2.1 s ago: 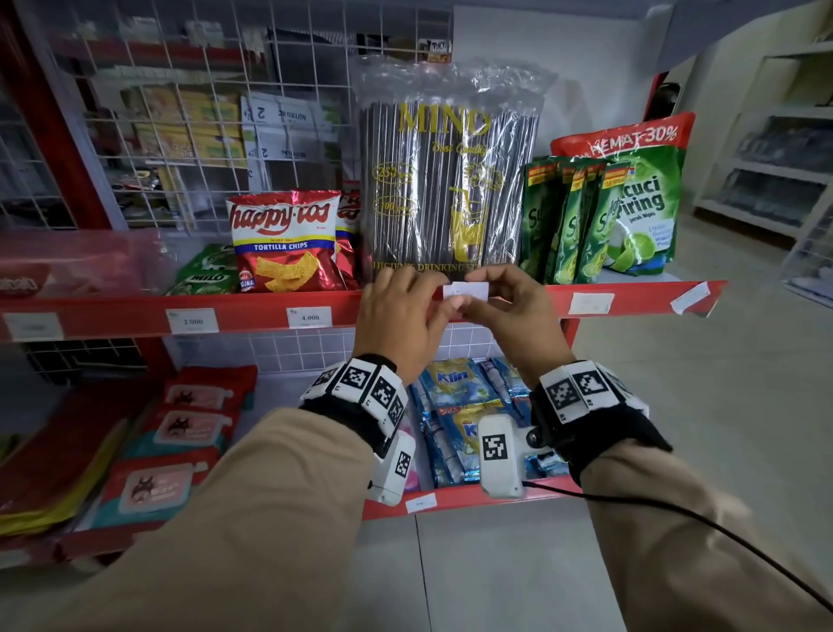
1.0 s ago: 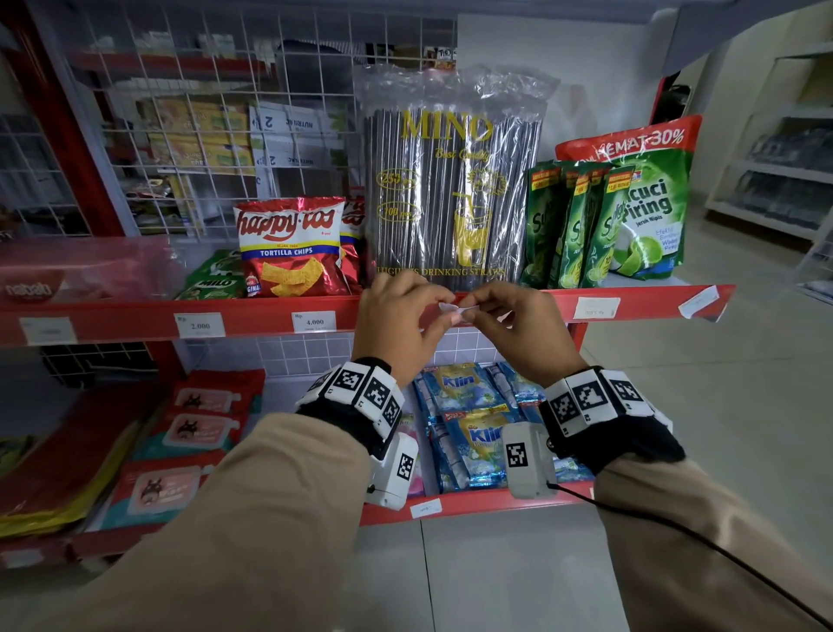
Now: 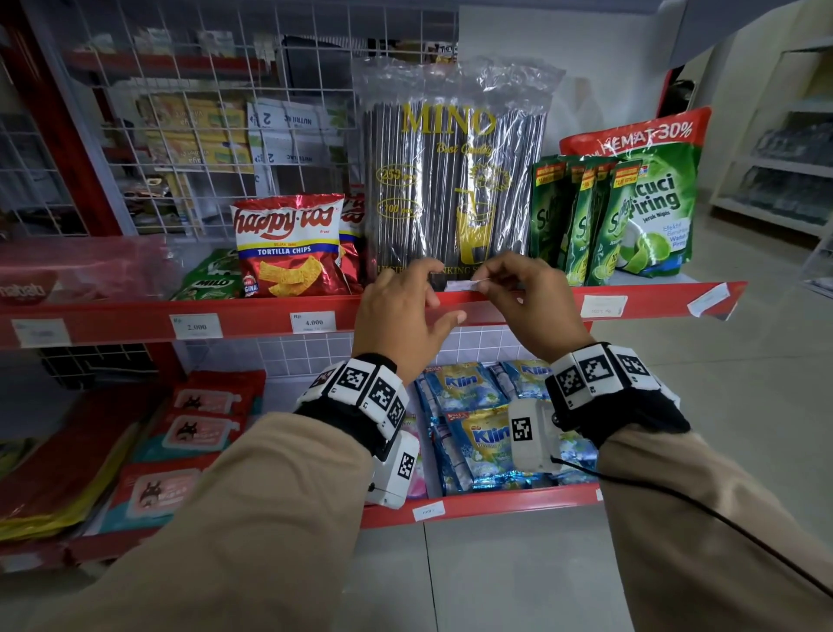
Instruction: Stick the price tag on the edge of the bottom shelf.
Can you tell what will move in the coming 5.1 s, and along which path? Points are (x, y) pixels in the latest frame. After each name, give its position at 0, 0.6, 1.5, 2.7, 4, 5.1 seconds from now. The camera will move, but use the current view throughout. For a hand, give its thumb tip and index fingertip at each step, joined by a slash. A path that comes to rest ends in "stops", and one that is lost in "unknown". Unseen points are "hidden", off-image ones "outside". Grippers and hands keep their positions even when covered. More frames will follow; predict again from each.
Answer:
white handwritten 15.000 price tag: (462, 285) (470, 306) (467, 318) stops
left hand: (461, 311)/(440, 273) (454, 308)/(445, 303) (450, 306)/(450, 306) (438, 309)/(439, 300) (399, 561)/(403, 499) (412, 562)/(417, 517)
right hand: (481, 282)/(479, 284) (489, 307)/(483, 296) (487, 309)/(483, 307) (509, 308)/(494, 300) (470, 551)/(451, 507) (453, 532)/(438, 508)

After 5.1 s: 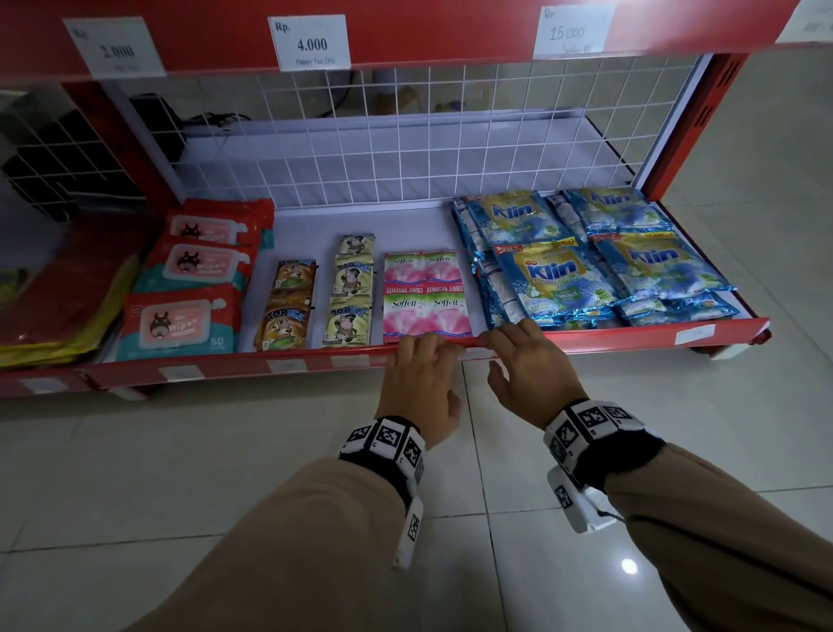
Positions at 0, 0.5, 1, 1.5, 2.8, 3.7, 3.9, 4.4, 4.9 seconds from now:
small white price tag: (476, 353) (470, 353) (461, 328) (463, 336) (426, 349) (429, 357) stops
left hand: (451, 398)/(457, 355) (449, 386)/(453, 350) (447, 341)/(443, 348) (445, 344)/(439, 347) (402, 365)/(406, 349) (401, 370)/(408, 352) (399, 372)/(407, 352) (406, 377)/(408, 352) (549, 391)/(557, 347)
right hand: (500, 370)/(483, 346) (489, 349)/(485, 348) (457, 344)/(464, 329) (454, 348)/(463, 333) (446, 343)/(438, 339) (459, 359)/(453, 358) (458, 359)/(453, 356) (470, 370)/(463, 350) (629, 375)/(631, 331)

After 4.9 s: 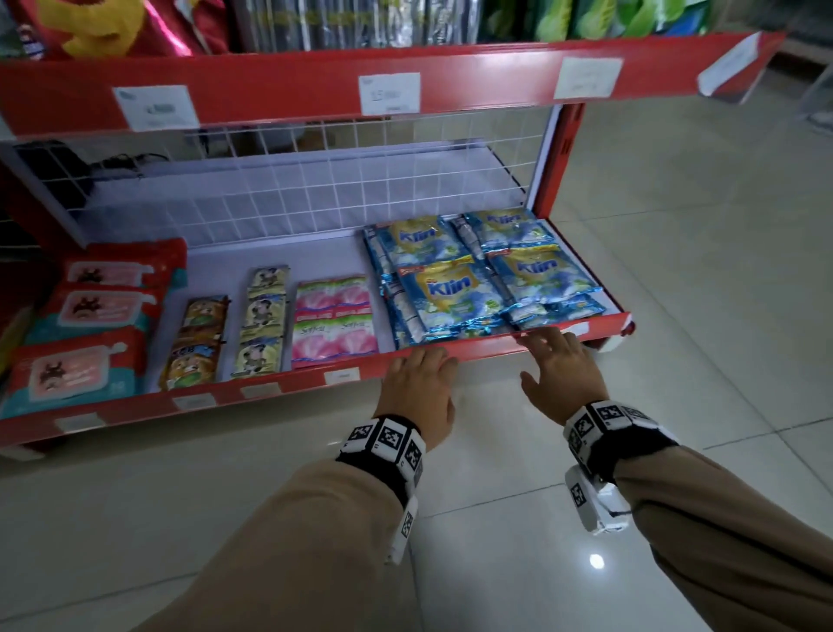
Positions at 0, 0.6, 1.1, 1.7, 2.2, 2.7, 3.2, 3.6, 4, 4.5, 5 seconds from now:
small white price tag: (577, 330) (577, 330) hidden hidden hidden (563, 311) (535, 326) (544, 335) (548, 321) (544, 338) (546, 338)
left hand: (451, 396)/(456, 355) (495, 380)/(496, 336) (510, 361)/(527, 329) (525, 371)/(538, 332) (521, 370)/(536, 333) (541, 357)/(526, 319) (525, 334)/(514, 338) (529, 345)/(519, 338) (519, 351)/(513, 334) (514, 354)/(511, 330) (513, 358)/(512, 336)
right hand: (523, 374)/(523, 334) (541, 368)/(538, 334) (562, 356)/(554, 330) (585, 351)/(576, 340) (591, 350)/(574, 338) (570, 308)/(569, 303) (544, 319)/(551, 319) (550, 327)/(541, 325) (557, 322)/(549, 321) (545, 344)/(546, 337) (548, 343)/(547, 345)

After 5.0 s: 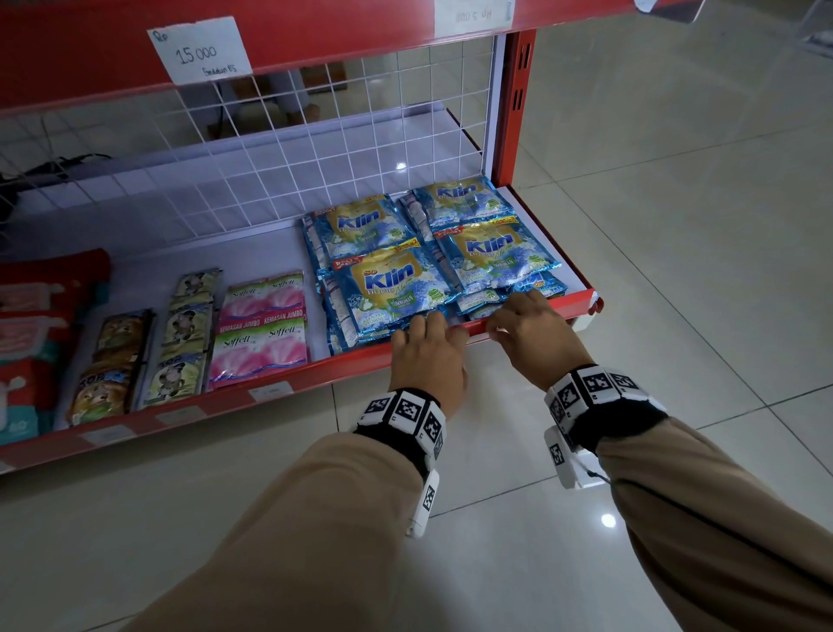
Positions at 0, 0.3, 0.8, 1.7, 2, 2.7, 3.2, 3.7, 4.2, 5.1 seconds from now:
off-white printed price tag: (472, 16) (472, 16) (472, 16) (472, 16) (472, 16) (472, 16) (472, 16) outside outside outside
left hand: (458, 355)/(457, 329) (458, 358)/(457, 331) (456, 365)/(456, 326) (430, 143)/(429, 70) (406, 87)/outside (412, 62)/outside (421, 66)/outside outside outside outside
right hand: (500, 333)/(498, 336) (499, 331)/(498, 334) (497, 338)/(498, 328) (475, 55)/(475, 15) (486, 18)/outside (461, 11)/outside (476, 0)/outside outside outside outside

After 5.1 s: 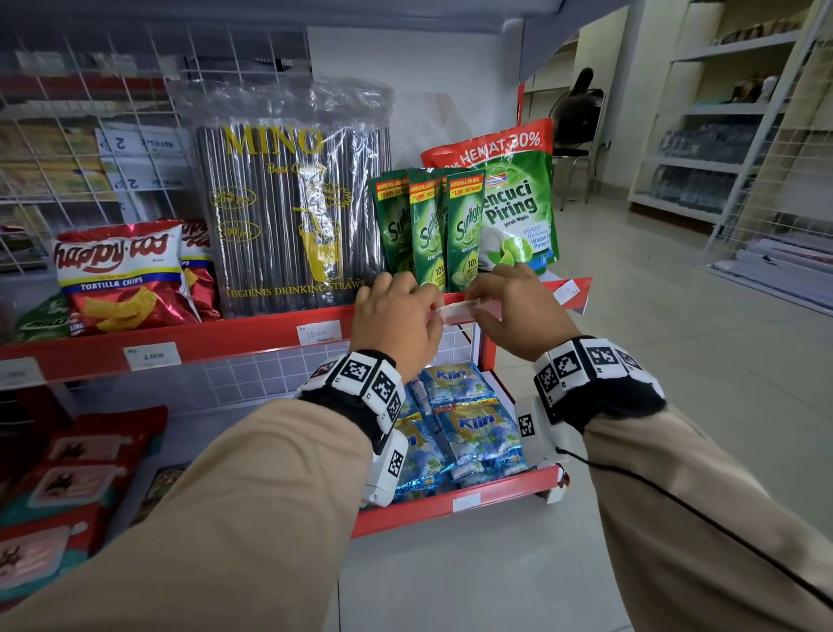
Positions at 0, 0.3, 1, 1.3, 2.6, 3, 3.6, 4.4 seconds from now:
left hand: (438, 311)/(437, 307) (434, 302)/(433, 307) (426, 305)/(436, 315) (429, 313)/(433, 305) (485, 305)/(502, 280) (515, 307)/(513, 289) (509, 311)/(509, 287) (521, 310)/(522, 297)
right hand: (475, 311)/(469, 300) (476, 306)/(470, 301) (484, 302)/(473, 304) (485, 305)/(478, 292) (551, 312)/(554, 293) (544, 306)/(552, 289) (544, 311)/(549, 287) (574, 297)/(569, 284)

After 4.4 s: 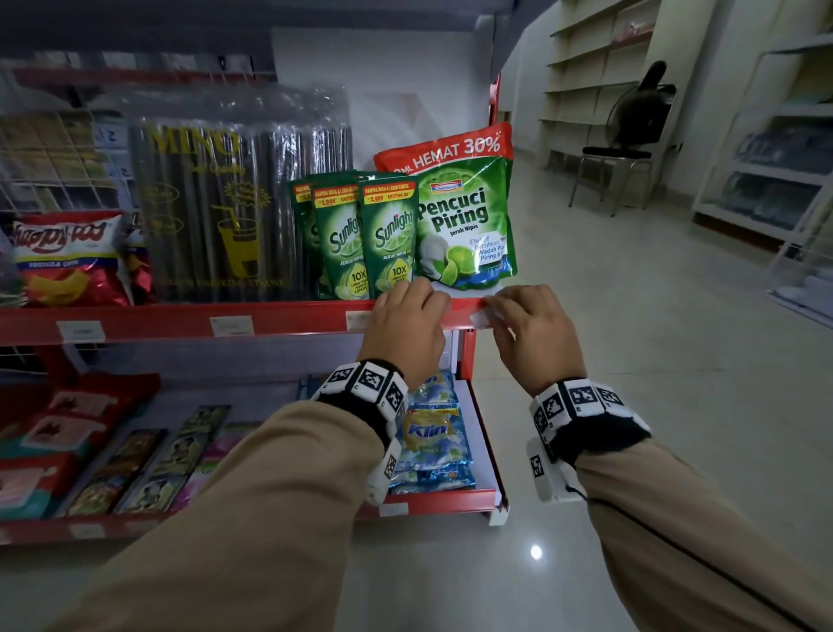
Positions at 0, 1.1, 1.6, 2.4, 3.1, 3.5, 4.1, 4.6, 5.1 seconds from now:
white paper price tag: (480, 318) (480, 318) (468, 275) (441, 291) (473, 293) (470, 316) stops
left hand: (434, 325)/(438, 312) (433, 321)/(436, 312) (444, 312)/(438, 311) (441, 299)/(433, 301) (446, 317)/(447, 296) (448, 320)/(450, 310) (442, 317)/(452, 306) (438, 318)/(452, 305) (441, 315)/(456, 298)
right hand: (498, 316)/(495, 302) (493, 307)/(483, 305) (486, 283)/(482, 272) (457, 286)/(459, 285) (497, 288)/(492, 285) (493, 311)/(489, 304) (489, 312)/(487, 309) (494, 310)/(488, 309) (500, 308)/(491, 302)

